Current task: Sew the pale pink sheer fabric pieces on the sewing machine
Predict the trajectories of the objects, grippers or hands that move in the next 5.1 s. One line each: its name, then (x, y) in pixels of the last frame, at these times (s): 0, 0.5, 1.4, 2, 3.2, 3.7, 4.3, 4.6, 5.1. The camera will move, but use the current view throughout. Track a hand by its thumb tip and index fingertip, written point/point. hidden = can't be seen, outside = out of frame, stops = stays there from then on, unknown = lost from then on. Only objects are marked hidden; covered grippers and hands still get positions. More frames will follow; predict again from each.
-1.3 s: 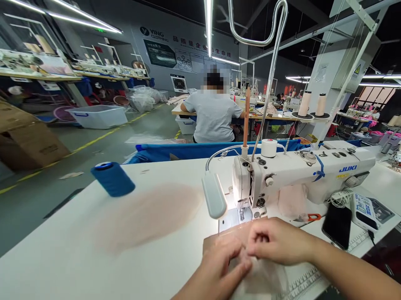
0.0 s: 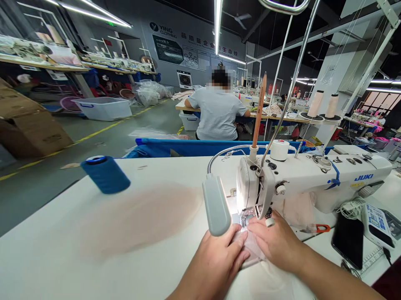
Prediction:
pale pink sheer fabric piece: (253, 255) (250, 249) (251, 235) (249, 249) (246, 239) (243, 231) (243, 232) (243, 240) (243, 242)
left hand: (240, 245)/(246, 238) (238, 244)/(250, 240) (238, 234)/(240, 249) (237, 250)/(244, 259) (236, 231)/(241, 240) (228, 225)/(235, 219) (236, 276)/(240, 272) (228, 240)/(233, 240) (236, 251)/(234, 255)
right hand: (260, 233)/(249, 236) (245, 277)/(249, 255) (260, 227)/(255, 240) (244, 281)/(260, 260) (244, 249)/(253, 240) (247, 240)/(249, 225) (249, 253)/(241, 252) (255, 239)/(249, 237) (256, 248)/(246, 250)

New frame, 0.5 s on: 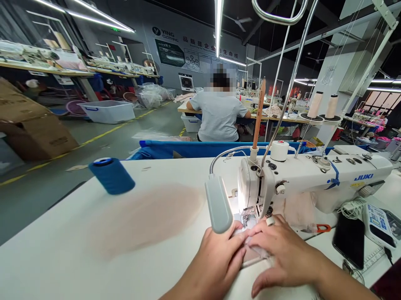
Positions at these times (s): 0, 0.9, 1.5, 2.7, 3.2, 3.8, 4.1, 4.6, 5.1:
pale pink sheer fabric piece: (252, 248) (253, 234) (250, 248) (247, 238) (244, 231) (244, 232) (244, 239) (245, 242) (248, 242)
left hand: (240, 244)/(251, 239) (240, 233)/(242, 248) (239, 249)/(245, 258) (237, 231)/(243, 240) (230, 225)/(237, 219) (238, 275)/(242, 271) (230, 239)/(235, 240) (238, 250)/(236, 254) (240, 254)/(248, 258)
right hand: (246, 276)/(251, 254) (261, 227)/(257, 239) (246, 279)/(261, 259) (246, 249)/(254, 239) (249, 239)/(250, 225) (251, 252)/(242, 251) (256, 239)/(250, 236) (257, 248)/(247, 250) (263, 249)/(257, 254)

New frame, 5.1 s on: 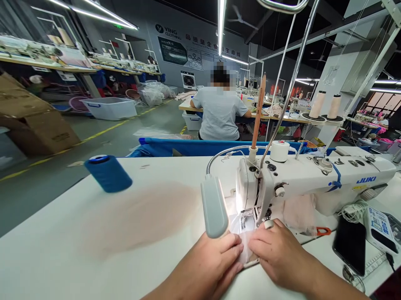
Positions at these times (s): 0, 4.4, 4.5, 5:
pale pink sheer fabric piece: (245, 244) (253, 281) (243, 269) (235, 282)
right hand: (260, 251)/(255, 257) (256, 270)/(253, 282) outside (244, 277)/(243, 256)

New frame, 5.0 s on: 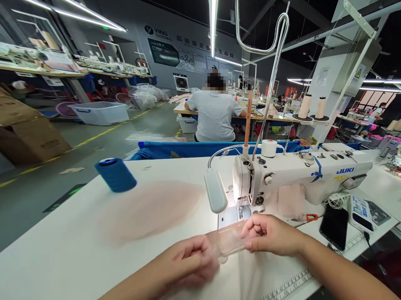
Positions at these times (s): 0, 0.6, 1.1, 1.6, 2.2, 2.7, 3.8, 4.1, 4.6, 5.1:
pale pink sheer fabric piece: (233, 258) (237, 247) (241, 254) (243, 256) (243, 260) (243, 260) (247, 245) (246, 241) (247, 239) (244, 233)
left hand: (219, 259)/(208, 266) (238, 237)/(235, 246) (241, 236)/(235, 252) (239, 236)/(231, 244) (240, 236)/(232, 246) (241, 234)/(235, 239) (235, 229)/(240, 238) (235, 229)/(240, 232) (240, 255)/(243, 231) (231, 236)/(234, 240)
right hand: (240, 254)/(240, 240) (238, 243)/(243, 235) (238, 239)/(240, 238) (241, 235)/(244, 242) (242, 236)/(245, 242) (244, 235)/(244, 242) (251, 227)/(244, 233) (252, 225)/(243, 227) (250, 227)/(244, 224) (249, 228)/(247, 235)

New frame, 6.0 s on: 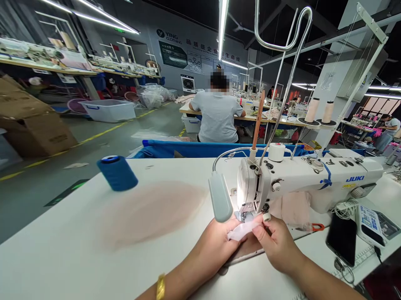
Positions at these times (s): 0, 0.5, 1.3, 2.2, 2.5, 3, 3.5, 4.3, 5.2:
pale pink sheer fabric piece: (244, 229) (244, 229) (248, 255) (238, 238) (240, 232) (246, 243) (244, 242) (244, 232) (248, 251)
left hand: (246, 230)/(244, 242) (245, 226)/(238, 246) (232, 260)/(241, 271) (237, 232)/(244, 242) (235, 230)/(236, 249) (235, 250)/(243, 258) (233, 240)/(244, 248) (232, 230)/(240, 236) (239, 254)/(240, 256)
right hand: (254, 226)/(250, 238) (255, 225)/(249, 235) (251, 253)/(263, 263) (249, 231)/(247, 239) (254, 224)/(252, 237) (248, 253)/(258, 255) (249, 244)/(254, 246) (252, 233)/(248, 227) (257, 246)/(251, 251)

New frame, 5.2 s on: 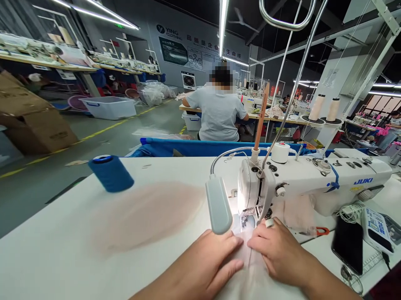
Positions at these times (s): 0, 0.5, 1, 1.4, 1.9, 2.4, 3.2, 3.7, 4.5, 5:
pale pink sheer fabric piece: (249, 257) (253, 245) (251, 247) (250, 253) (248, 248) (248, 245) (248, 246) (246, 242) (244, 231) (238, 237)
left hand: (240, 261)/(241, 262) (232, 247)/(234, 254) (235, 250)/(237, 259) (238, 256)/(243, 261) (235, 242)/(242, 243) (234, 277)/(244, 257) (234, 257)/(243, 267) (230, 246)/(239, 256) (234, 232)/(243, 234) (227, 232)/(220, 241)
right hand: (258, 251)/(252, 256) (267, 229)/(253, 226) (260, 238)/(249, 234) (257, 246)/(248, 251) (264, 239)/(250, 239) (254, 243)/(254, 251) (255, 256)/(257, 262) (256, 247)/(249, 252) (256, 234)/(244, 229) (256, 241)/(243, 241)

